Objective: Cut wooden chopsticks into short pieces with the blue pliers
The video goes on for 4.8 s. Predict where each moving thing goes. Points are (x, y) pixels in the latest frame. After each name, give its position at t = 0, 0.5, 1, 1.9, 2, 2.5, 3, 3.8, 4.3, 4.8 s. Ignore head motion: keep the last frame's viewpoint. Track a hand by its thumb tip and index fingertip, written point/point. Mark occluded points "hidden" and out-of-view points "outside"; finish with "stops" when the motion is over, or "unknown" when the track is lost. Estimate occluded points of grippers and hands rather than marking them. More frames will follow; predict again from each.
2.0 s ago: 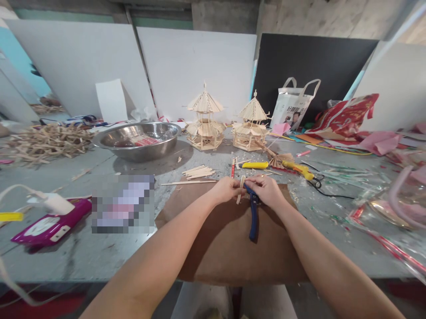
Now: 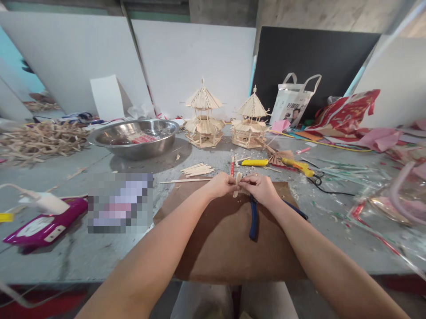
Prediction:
bunch of short wooden sticks: (238, 184) (238, 185) (235, 184) (238, 188) (238, 188) (236, 190) (236, 189) (202, 168) (197, 168) (197, 168)
left hand: (241, 189)/(237, 193) (242, 189)/(240, 192) (242, 187)/(240, 192) (245, 193)/(244, 195) (244, 193)/(243, 195) (245, 196)/(243, 198) (244, 195)/(243, 197) (195, 174)/(198, 175) (207, 181)/(208, 179) (209, 179)/(207, 180)

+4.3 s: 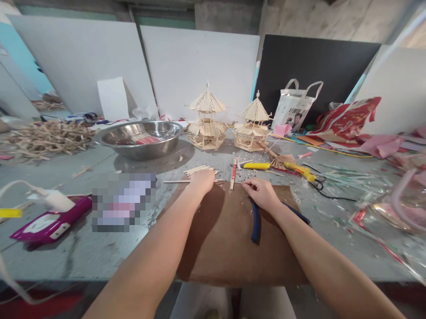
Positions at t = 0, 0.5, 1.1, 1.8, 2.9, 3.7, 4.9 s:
long wooden chopstick: (186, 182) (186, 181) (182, 184) (232, 164) (253, 169) (251, 169) (250, 161)
short wooden stick: hidden hidden hidden hidden (240, 168) (240, 188) (243, 179)
left hand: (210, 182)/(210, 181) (211, 180)/(209, 181) (212, 178)/(211, 178) (240, 162)/(239, 172) (243, 171)/(244, 173) (247, 187)/(243, 192) (245, 188)/(241, 195)
right hand: (244, 186)/(241, 187) (244, 186)/(241, 188) (244, 186)/(241, 187) (237, 189)/(233, 190) (246, 183)/(244, 187) (246, 184)/(242, 186) (244, 184)/(241, 184)

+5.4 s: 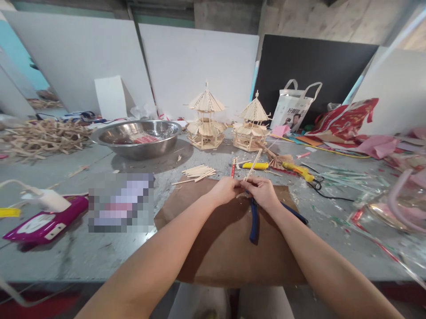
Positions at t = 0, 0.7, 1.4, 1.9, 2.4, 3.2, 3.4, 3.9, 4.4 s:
blue pliers: (255, 207) (255, 207) (261, 199) (264, 202) (275, 199) (274, 198) (274, 195) (270, 197) (271, 210)
long wooden chopstick: (252, 168) (249, 168) (241, 183) (237, 184) (242, 192) (241, 195) (239, 191) (241, 188) (241, 188)
short wooden stick: hidden hidden (236, 205) (233, 202) (234, 210) (232, 213) (233, 209) (236, 206) (236, 206)
left hand: (246, 190)/(243, 193) (243, 190)/(242, 194) (246, 200)/(241, 201) (244, 198)/(239, 199) (243, 208)/(241, 208) (242, 212)/(240, 212) (243, 206)/(239, 207) (246, 202)/(242, 204) (247, 203)/(241, 203)
right hand: (242, 182)/(239, 184) (241, 185)/(239, 183) (256, 200)/(267, 196) (271, 214)/(270, 193) (277, 207)/(276, 209) (268, 207)/(272, 203) (268, 206)/(279, 194) (266, 205)/(275, 190) (283, 219)/(276, 210)

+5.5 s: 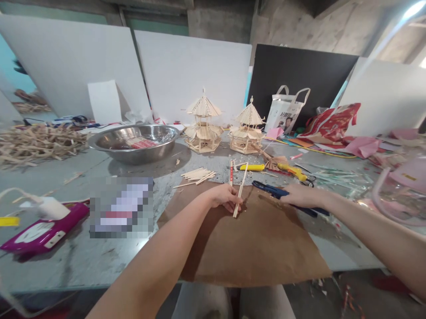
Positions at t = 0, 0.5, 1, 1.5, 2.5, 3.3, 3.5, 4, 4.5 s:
blue pliers: hidden (272, 198) (265, 202) (264, 203) (259, 201) (267, 209) (266, 209) (273, 210) (272, 208)
long wooden chopstick: (241, 189) (242, 196) (244, 199) (243, 200) (238, 200) (240, 196) stops
short wooden stick: (236, 208) (235, 211) (235, 215) (233, 215) (219, 193) stops
left hand: (247, 204)/(243, 206) (245, 209)/(241, 211) (245, 213)/(242, 214) (242, 214)/(240, 215) (222, 197)/(214, 201) (257, 220)/(268, 193) (259, 220)/(269, 195) (262, 221)/(270, 198) (263, 222)/(270, 198)

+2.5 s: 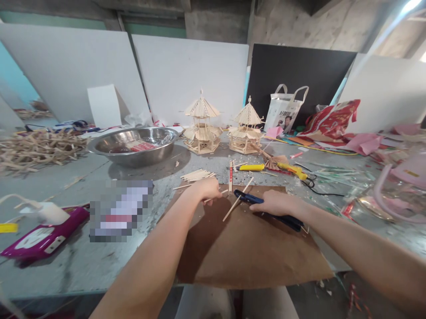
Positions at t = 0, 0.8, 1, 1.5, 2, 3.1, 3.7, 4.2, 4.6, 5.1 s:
blue pliers: (258, 201) (267, 209) (266, 209) (274, 210) stops
long wooden chopstick: (238, 200) (240, 196) (240, 196) (240, 196) (240, 196) (239, 196) (239, 197) (239, 197) (229, 204) (196, 212)
short chopstick piece: hidden hidden hidden hidden hidden hidden hidden hidden (244, 182) (241, 165)
left hand: (221, 198)/(214, 202) (257, 221)/(267, 193) (258, 221)/(268, 195) (262, 221)/(270, 198) stops

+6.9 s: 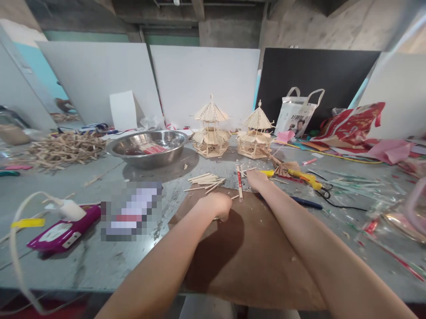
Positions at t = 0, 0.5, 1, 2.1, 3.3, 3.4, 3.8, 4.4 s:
long wooden chopstick: (216, 219) (213, 218) (224, 200) (241, 197) stops
short chopstick piece: hidden (242, 183) (237, 190) (243, 199) stops
left hand: (223, 221)/(223, 218) (222, 219)/(220, 218) (231, 188)/(231, 189) (246, 194)/(244, 192) (244, 198)/(243, 202) stops

